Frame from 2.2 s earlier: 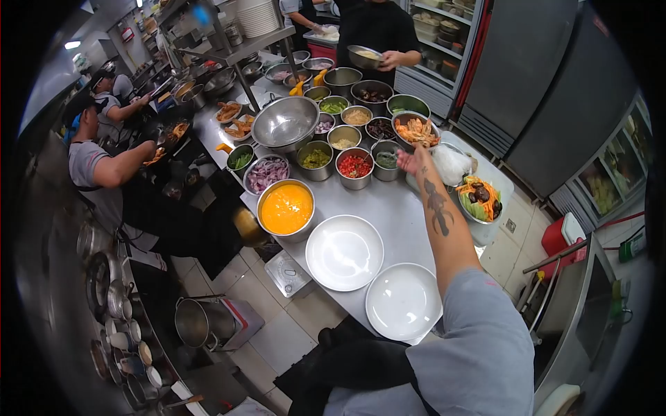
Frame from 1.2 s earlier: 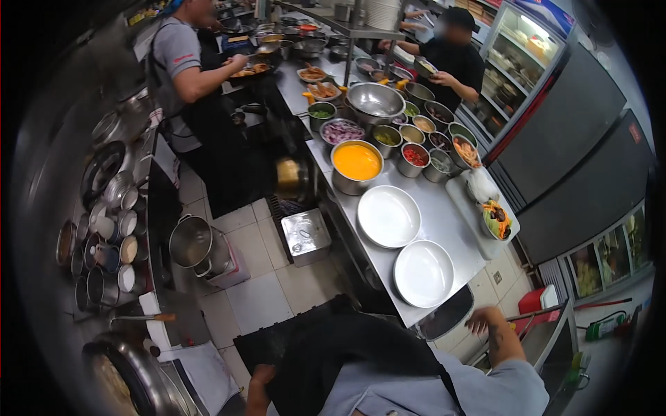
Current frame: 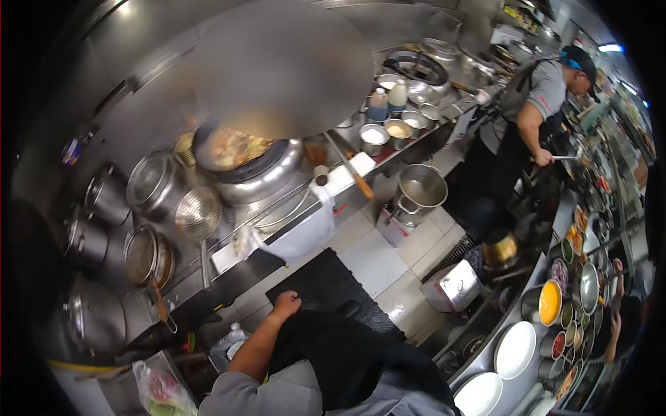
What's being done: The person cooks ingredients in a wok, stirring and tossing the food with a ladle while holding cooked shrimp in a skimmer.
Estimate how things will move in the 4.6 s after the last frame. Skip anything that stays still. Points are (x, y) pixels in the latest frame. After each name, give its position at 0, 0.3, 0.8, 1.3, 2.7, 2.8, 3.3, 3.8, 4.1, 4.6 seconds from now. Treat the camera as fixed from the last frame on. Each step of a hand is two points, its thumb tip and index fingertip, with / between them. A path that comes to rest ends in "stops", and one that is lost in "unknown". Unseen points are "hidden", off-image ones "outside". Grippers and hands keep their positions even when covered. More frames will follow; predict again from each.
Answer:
long steel ladle with wooden handle: (344, 161) (344, 161) (335, 154) (326, 138) (243, 135) (246, 139) (279, 141) (297, 127) (295, 130) (331, 140)
small white cloth: (246, 241) (246, 241) (254, 241) (232, 255) (254, 224) (252, 224) (261, 160) (299, 122) (253, 185) (243, 240)
left hand: (298, 300)/(295, 296) (252, 258)/(233, 245) (247, 244)/(235, 234) (228, 239)/(229, 238) (226, 211)/(246, 205) (226, 209)/(245, 205) (237, 156)/(227, 141) (266, 137)/(258, 113) (250, 183)/(237, 174) (251, 245)/(236, 236)
right hand: (417, 366)/(418, 365) (417, 341)/(418, 338) (374, 211)/(377, 203) (352, 173)/(355, 171) (269, 140)/(267, 137) (277, 138)/(273, 134) (330, 134)/(317, 126) (338, 130)/(328, 122) (311, 149)/(310, 141) (343, 170)/(342, 157)

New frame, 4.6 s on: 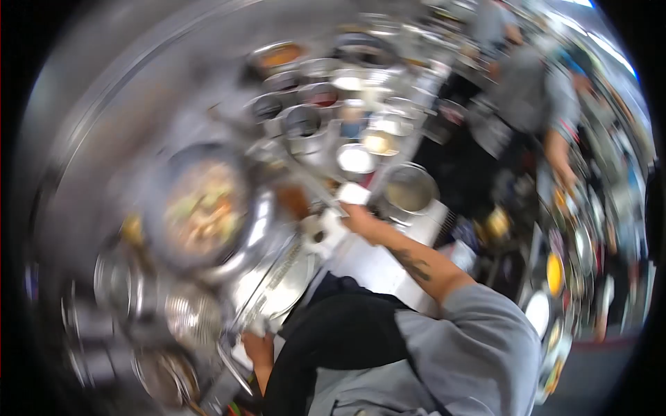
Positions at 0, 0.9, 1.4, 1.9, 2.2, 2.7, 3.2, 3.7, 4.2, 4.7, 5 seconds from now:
long steel ladle with wooden handle: (312, 182) (329, 202) (329, 202) (329, 202) (329, 202) (329, 202) (329, 202) (329, 202) (329, 202) (317, 186) (278, 172)
small white cloth: (255, 327) hidden hidden hidden hidden (263, 333) (263, 333) (263, 333) (259, 331) (250, 348) (238, 342)
steel bowl of pale food chunks: hidden (556, 337) (556, 337) (554, 342) (547, 356) (547, 356) (547, 356) (547, 356) hidden hidden hidden
left hand: (269, 332)/(246, 327) (331, 298)/(316, 281) (381, 322)/(367, 306) (387, 338)/(371, 327) (384, 340)/(369, 331) (520, 319)/(533, 307) (477, 325)/(483, 308) (339, 324)/(327, 310) (269, 338)/(245, 334) (254, 347)/(248, 340) (232, 337)/(237, 330)
right hand: (342, 220)/(335, 203) (424, 308)/(428, 298) (550, 347)/(548, 346) (546, 353)/(543, 353) (539, 372)/(535, 374) (557, 340)/(561, 322) (494, 350)/(500, 314) (446, 297)/(447, 293) (383, 248)/(379, 230) (353, 222)/(352, 221) (317, 221)/(315, 214)

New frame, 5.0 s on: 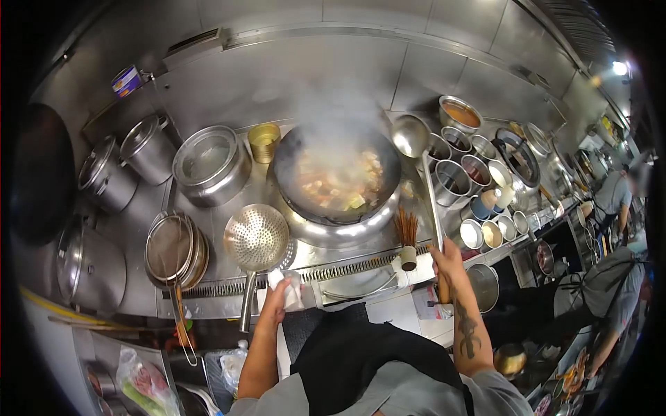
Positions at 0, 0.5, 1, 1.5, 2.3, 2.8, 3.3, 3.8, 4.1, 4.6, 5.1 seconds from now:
long steel ladle with wooden handle: (431, 198) (381, 180) (352, 171) (388, 140) (162, 93) (306, 86) (384, 158) (372, 187) (431, 185) (432, 216) (394, 218)
small white cloth: (285, 287) (306, 299) (304, 315) (291, 323) (253, 349) (258, 327) (337, 255) (334, 225) (335, 223) (328, 224) (339, 266)
steel swivel faucet spout: (152, 82) (152, 82) (152, 82) (152, 82) (138, 82) (157, 70) stops
left hand: (287, 279)/(293, 278) (288, 284)/(307, 284) (286, 302)/(304, 302) (271, 312)/(289, 311) (236, 344)/(247, 338) (238, 319)/(256, 314) (314, 236)/(340, 239) (333, 211)/(339, 213) (341, 214)/(339, 213) (327, 208)/(334, 210) (325, 250)/(345, 252)
right hand: (431, 251)/(432, 246) (393, 209)/(395, 210) (385, 198)/(383, 191) (403, 173)/(402, 155) (168, 115)/(171, 114) (321, 131)/(320, 116) (401, 185)/(398, 179) (420, 212)/(410, 195) (460, 221)/(455, 202) (463, 243)/(461, 237) (426, 247)/(417, 229)

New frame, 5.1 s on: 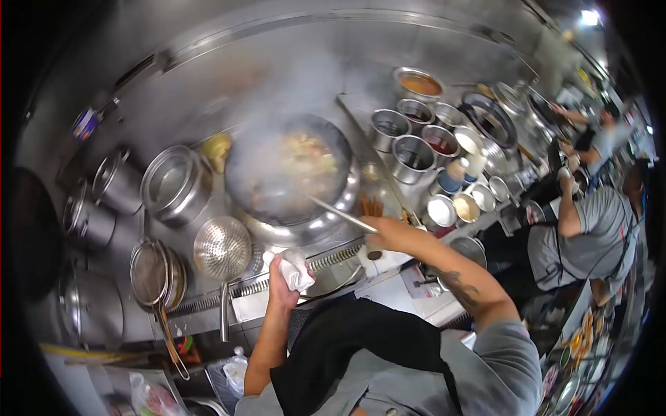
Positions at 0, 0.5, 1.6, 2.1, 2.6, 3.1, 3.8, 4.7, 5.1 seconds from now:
long steel ladle with wooden handle: (339, 213) (327, 212) (357, 179) (354, 193) (360, 217) (353, 201) (345, 214) (339, 196) (353, 152)
small white cloth: (292, 269) (305, 267) (291, 225) (293, 227) (299, 234) (309, 261) (293, 232) (307, 254) (295, 225)
black wok with stir-fry: (288, 170) (288, 170) (286, 170) (289, 176) (295, 180) (301, 188) (294, 181) (295, 185) (287, 172)
left hand: (274, 256)/(296, 255) (284, 250)/(304, 249) (288, 211)/(293, 211) (293, 215)/(297, 215) (298, 217)/(303, 217) (309, 250)/(312, 249) (294, 221)/(299, 221) (306, 243)/(310, 243) (297, 216)/(298, 216)
right hand: (375, 239)/(364, 222) (382, 246)/(373, 229) (391, 215)/(387, 198) (425, 227)/(414, 205) (429, 242)/(413, 223) (409, 226)/(398, 211) (402, 237)/(389, 223) (392, 217)/(384, 204) (399, 182)/(392, 166)

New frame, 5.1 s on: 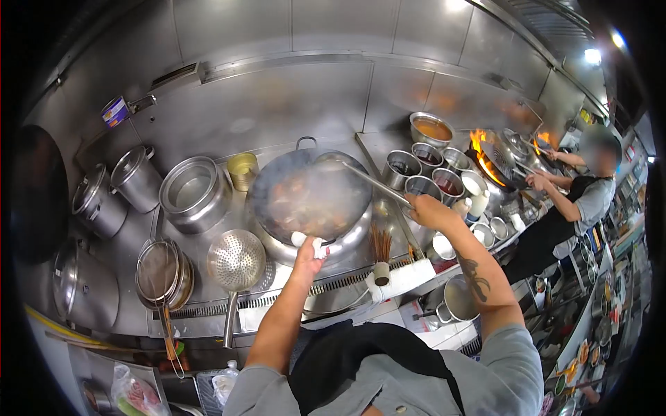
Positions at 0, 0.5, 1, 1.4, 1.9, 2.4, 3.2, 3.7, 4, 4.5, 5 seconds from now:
long steel ladle with wooden handle: (375, 183) (318, 201) (346, 224) (357, 223) (368, 229) (363, 226) (394, 218) (372, 236) (363, 220) (375, 196) (314, 199)
small white cloth: (313, 244) (313, 243) (318, 252) (324, 269) (323, 262) (319, 262) (314, 243) (318, 255) (323, 277) (314, 245) (313, 242)
black wok with stir-fry: (311, 196) (309, 194) (315, 202) (320, 209) (321, 207) (319, 206) (313, 195) (316, 206) (321, 209) (311, 195) (308, 191)
left hand: (315, 236)/(317, 236) (317, 233)/(317, 235) (323, 243)/(327, 243) (326, 261)/(329, 262) (323, 247)/(327, 247) (321, 255)/(324, 255) (316, 233)/(319, 233) (320, 242)/(322, 243) (325, 268)/(328, 268) (316, 237)/(318, 239) (317, 233)/(318, 236)
right hand: (412, 212)/(406, 198) (350, 218)/(342, 207) (397, 246)/(383, 229) (396, 249)/(388, 236) (418, 253)/(405, 236) (404, 246)/(392, 234) (444, 239)/(430, 225) (420, 254)/(410, 239) (400, 252)/(394, 233) (406, 227)/(403, 212) (347, 220)/(343, 209)

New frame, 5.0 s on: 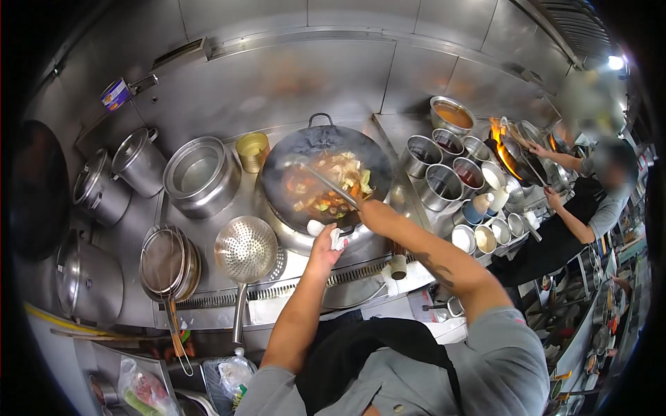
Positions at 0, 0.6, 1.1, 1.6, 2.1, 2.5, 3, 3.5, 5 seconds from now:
long steel ladle with wooden handle: (333, 187) (379, 239) (380, 217) (393, 247) (384, 214) (409, 218) (392, 192) (395, 196) (410, 201)
small white cloth: (330, 234) (345, 257) (348, 277) (341, 257) (343, 274) (332, 236) (328, 235) (289, 298) (299, 296)
black wok with stir-fry: (326, 179) (336, 194) (340, 204) (336, 196) (338, 200) (327, 182) stops
left hand: (335, 225)/(335, 227) (344, 239)/(347, 240) (345, 264)/(348, 265) (339, 239)/(343, 241) (342, 258)/(345, 260) (332, 226)/(335, 227) (327, 222)/(334, 227) (294, 310)/(275, 296) (405, 310)/(406, 292)
right hand: (368, 212)/(364, 199) (436, 263)/(422, 244) (421, 251)/(416, 232) (450, 271)/(438, 254) (426, 247)/(420, 228) (456, 250)/(448, 230) (410, 234)/(413, 221) (412, 236)/(413, 223) (423, 235)/(423, 224)

